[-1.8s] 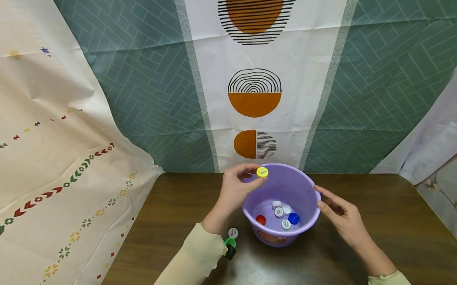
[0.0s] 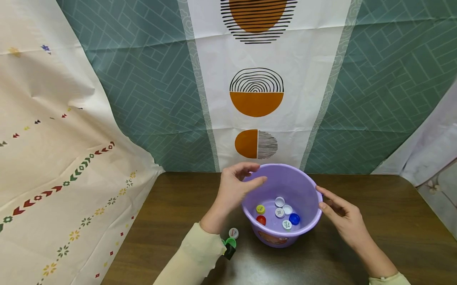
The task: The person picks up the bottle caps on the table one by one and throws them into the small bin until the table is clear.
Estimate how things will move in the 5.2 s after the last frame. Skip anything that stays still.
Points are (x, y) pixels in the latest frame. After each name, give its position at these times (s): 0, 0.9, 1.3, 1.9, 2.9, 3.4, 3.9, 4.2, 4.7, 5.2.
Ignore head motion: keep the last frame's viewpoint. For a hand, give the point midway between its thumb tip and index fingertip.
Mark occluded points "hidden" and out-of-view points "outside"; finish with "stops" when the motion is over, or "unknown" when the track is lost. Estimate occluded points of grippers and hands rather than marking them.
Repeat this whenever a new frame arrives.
white printed bottle cap: (233, 233) (233, 233) (233, 233) hidden (233, 226) (228, 217) (225, 208) (223, 197) (217, 185) (218, 179)
left hand: (261, 174) (224, 177) (235, 205) (237, 231) (232, 229) (227, 221) (225, 211) (222, 201) (217, 187) (218, 181)

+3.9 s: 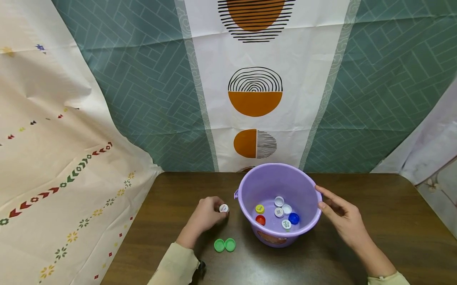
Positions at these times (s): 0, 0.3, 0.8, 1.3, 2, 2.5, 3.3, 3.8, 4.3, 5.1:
white printed bottle cap: (224, 208) (221, 198) (215, 186) (216, 180) (225, 170) (239, 171) (268, 176) (270, 175) (267, 208) (267, 208)
left hand: (224, 211) (221, 201) (216, 188) (217, 181) (226, 172) (241, 173) (269, 178) (271, 178) (271, 177) (253, 175)

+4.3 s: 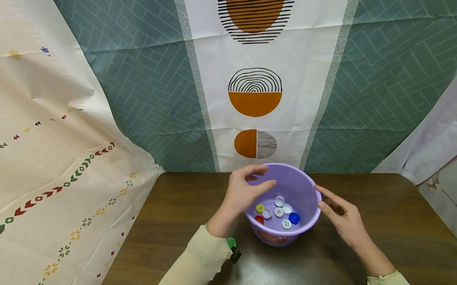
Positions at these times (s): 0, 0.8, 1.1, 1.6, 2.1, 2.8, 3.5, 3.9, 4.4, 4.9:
green bottle cap: (220, 244) (220, 244) (220, 244) (220, 244) (220, 244) (220, 243) (218, 224) (215, 204) (212, 189) (209, 181)
left hand: (270, 176) (253, 174) (234, 178) (222, 213) (219, 244) (219, 247) (217, 227) (215, 207) (212, 190) (211, 182)

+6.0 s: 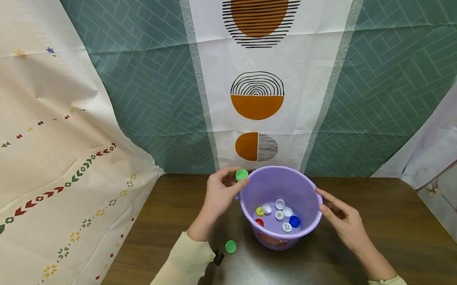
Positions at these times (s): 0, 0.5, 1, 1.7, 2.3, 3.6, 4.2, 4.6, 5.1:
green bottle cap: (241, 175) (256, 174) (269, 174) (270, 227) stops
left hand: (244, 176) (259, 176) (271, 177) (276, 175) (272, 173) (233, 222) (230, 247) stops

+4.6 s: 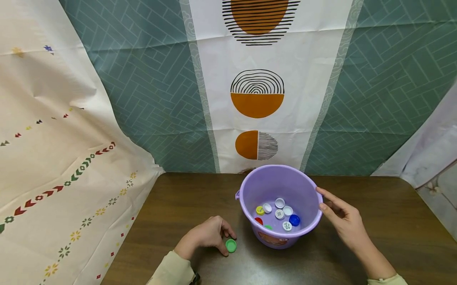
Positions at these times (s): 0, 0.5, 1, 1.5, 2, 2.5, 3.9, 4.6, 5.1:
green bottle cap: (231, 245) (231, 244) (230, 238) (228, 215) (226, 195) (221, 179) (264, 171) (275, 173) (276, 205)
left hand: (230, 248) (230, 248) (228, 241) (227, 218) (226, 197) (221, 179) (265, 172) (276, 175) (278, 175)

